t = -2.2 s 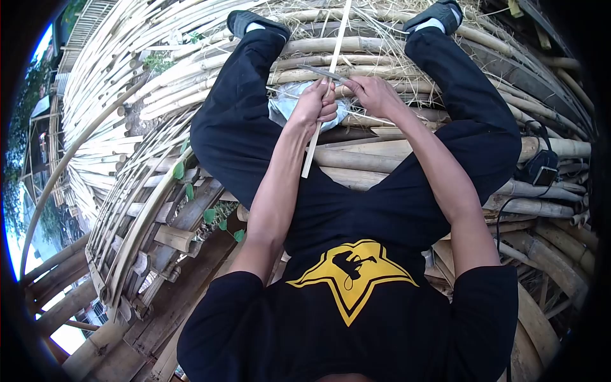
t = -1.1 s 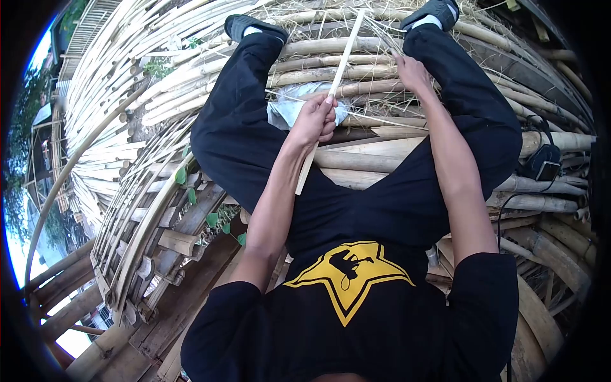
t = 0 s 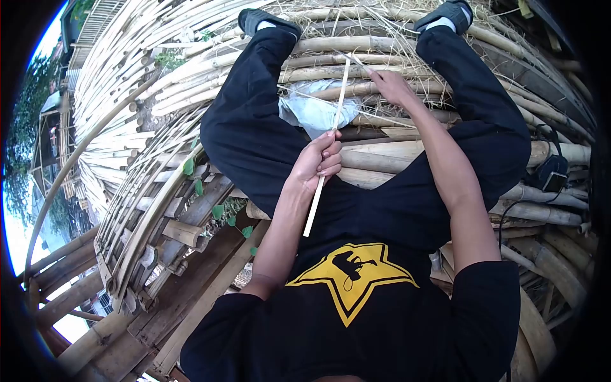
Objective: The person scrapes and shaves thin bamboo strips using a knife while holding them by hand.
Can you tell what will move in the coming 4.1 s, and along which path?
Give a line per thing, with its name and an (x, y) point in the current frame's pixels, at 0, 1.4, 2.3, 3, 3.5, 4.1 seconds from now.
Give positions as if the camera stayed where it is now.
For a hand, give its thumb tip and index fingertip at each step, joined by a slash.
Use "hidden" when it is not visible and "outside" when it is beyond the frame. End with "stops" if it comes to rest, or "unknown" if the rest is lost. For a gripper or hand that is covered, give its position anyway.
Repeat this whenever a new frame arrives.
thin flat bamboo strip: (333, 137) (349, 147) (328, 106) (328, 114) (332, 101) (337, 109)
knife with black handle: (374, 74) (367, 63) (348, 82) (405, 48) (356, 79) (405, 36)
left hand: (332, 132)/(339, 136) (344, 140)/(355, 148) (327, 84)/(334, 90) (331, 93)/(337, 97) (334, 82)/(342, 89) (339, 92)/(346, 100)
right hand: (366, 71)/(377, 84) (352, 69)/(358, 79) (346, 80)/(361, 87) (399, 47)/(407, 59) (355, 79)/(367, 86) (401, 38)/(409, 51)

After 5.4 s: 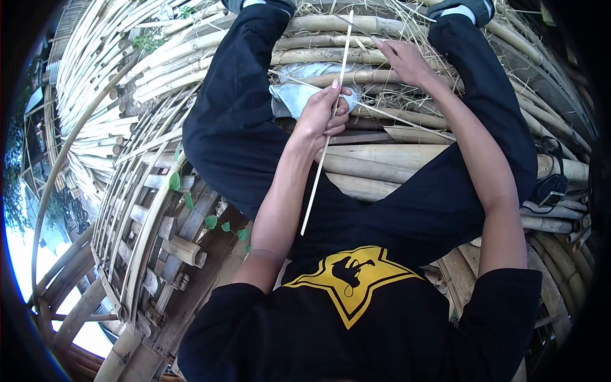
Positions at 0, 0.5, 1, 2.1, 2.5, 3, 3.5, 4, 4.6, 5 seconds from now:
thin flat bamboo strip: (333, 115) (335, 136) (329, 117) (336, 131) (335, 115) (334, 116) (342, 116) (371, 87) (363, 88) (357, 88)
knife with black handle: (378, 41) (378, 71) (381, 59) (396, 57) (374, 62) (369, 83) (389, 61) (415, 41) (427, 23) (411, 31)
left hand: (338, 84)/(347, 95) (344, 101)/(348, 110) (335, 88)/(340, 100) (346, 103)/(348, 117) (347, 95)/(351, 105) (344, 93)/(346, 105) (352, 91)/(357, 102) (361, 97)/(365, 113) (361, 98)/(355, 113) (354, 98)/(348, 108)
right hand: (376, 43)/(384, 54) (377, 71)/(380, 73) (378, 59)/(390, 71) (395, 52)/(404, 63) (374, 62)/(386, 72) (368, 81)/(378, 85) (369, 55)/(375, 75) (396, 29)/(398, 42) (424, 17)/(428, 24) (407, 30)/(419, 42)

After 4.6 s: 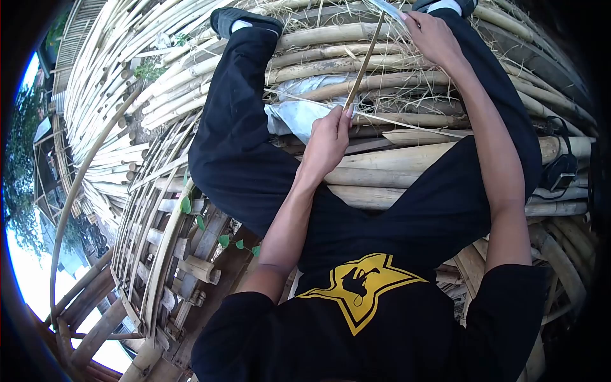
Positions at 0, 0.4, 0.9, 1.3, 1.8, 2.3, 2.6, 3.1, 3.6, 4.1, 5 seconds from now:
thin flat bamboo strip: (351, 98) (346, 99) (351, 105) (348, 106) (344, 105) (344, 105) (350, 108) (346, 108) (341, 106) (341, 106) (345, 89)
knife with black handle: (407, 21) (391, 33) (383, 48) (382, 49) (385, 52) (382, 53) (397, 48) (385, 65) (371, 83) (365, 99) (359, 80)
left hand: (349, 110)/(347, 125) (344, 110)/(340, 120) (349, 117)/(342, 124) (346, 119)/(339, 128) (343, 116)/(336, 126) (341, 120)/(335, 128) (347, 123)/(341, 130) (346, 120)/(340, 128) (339, 119)/(335, 128) (340, 117)/(335, 128) (339, 99)/(356, 100)
right hand: (402, 16)/(409, 22) (386, 32)/(402, 43) (382, 44)/(399, 56) (383, 47)/(399, 55) (386, 49)/(399, 62) (378, 55)/(396, 66) (397, 45)/(405, 55) (383, 60)/(397, 75) (372, 78)/(385, 93) (365, 96)/(377, 110) (345, 70)/(369, 100)

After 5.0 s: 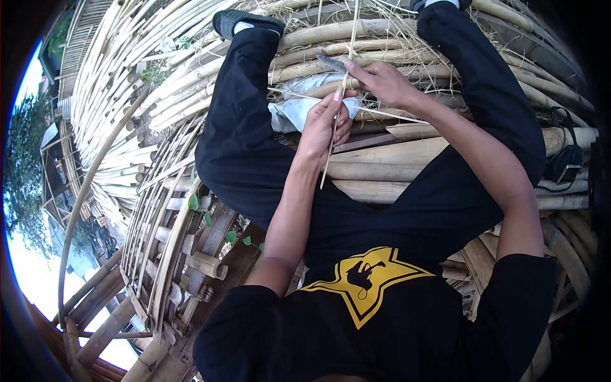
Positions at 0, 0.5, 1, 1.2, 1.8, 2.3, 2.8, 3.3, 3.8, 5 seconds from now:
thin flat bamboo strip: (345, 84) (343, 88) (342, 88) (342, 91) (336, 91) (335, 97) (314, 88) (320, 76) (318, 70) (314, 77)
knife with black handle: (358, 74) (363, 86) (356, 83) (356, 88) (351, 96) (352, 103) (353, 122) (383, 77) (361, 102) (365, 95)
left hand: (339, 94)/(356, 94) (335, 95)/(351, 100) (335, 97)/(349, 101) (334, 101)/(347, 109) (328, 95)/(338, 106) (330, 98)/(333, 107) (315, 91)/(325, 99) (328, 86)/(336, 99) (330, 87)/(340, 93) (329, 85)/(341, 92)
right hand: (344, 65)/(369, 95) (347, 63)/(381, 91) (339, 79)/(378, 98) (339, 85)/(378, 103) (337, 91)/(377, 107) (338, 92)/(375, 121) (341, 112)/(381, 128) (361, 77)/(377, 79) (336, 113)/(347, 119) (341, 106)/(349, 112)

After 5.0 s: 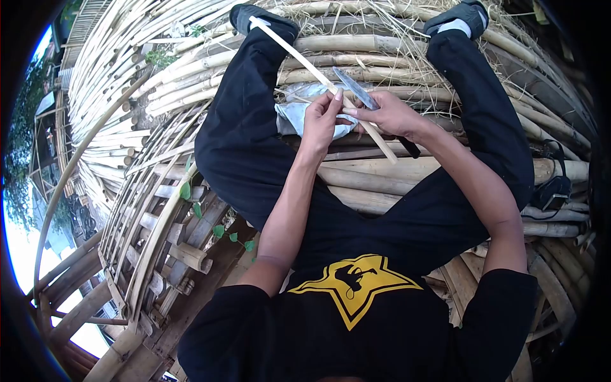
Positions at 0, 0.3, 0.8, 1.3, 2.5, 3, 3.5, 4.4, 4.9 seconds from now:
thin flat bamboo strip: (327, 83) (352, 80) (353, 81) (349, 88) (341, 72) (339, 64) (330, 60) (283, 47) (263, 45)
knife with black handle: (373, 107) (381, 98) (381, 98) (376, 101) (383, 93) (383, 93) (384, 90) (391, 81) (398, 73)
left hand: (340, 93)/(350, 101) (298, 138)/(343, 139) (65, 341)/outside (75, 360)/outside (345, 77)/(356, 80) (347, 71)/(357, 78) (340, 63)/(350, 70) (330, 61)/(336, 63) (214, 136)/(291, 114)
right hand: (349, 114)/(355, 121) (358, 100)/(367, 112) (356, 101)/(365, 112) (351, 106)/(359, 113) (353, 93)/(357, 97) (367, 87)/(367, 80) (371, 87)/(367, 80) (365, 88)/(372, 89) (366, 79)/(376, 85)

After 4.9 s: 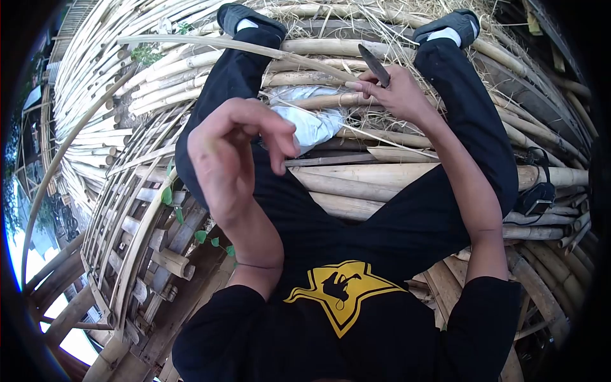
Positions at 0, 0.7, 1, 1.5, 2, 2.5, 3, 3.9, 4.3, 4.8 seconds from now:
thin flat bamboo strip: (250, 48) (263, 68) (245, 93) (283, 64) (355, 90) (357, 112) (343, 89) (319, 94) (300, 138) (298, 127)
knife with black handle: (386, 81) (379, 90) (386, 84) (433, 59) (429, 70) (386, 79) (387, 70) (372, 56) (361, 74) (343, 96)
right hand: (354, 86)/(363, 92) (354, 94)/(369, 98) (362, 92)/(375, 88) (403, 40)/(403, 43) (409, 32)/(404, 43) (377, 62)/(377, 65) (372, 60)/(377, 65) (372, 58)/(385, 71) (359, 74)/(369, 82) (339, 97)/(352, 107)

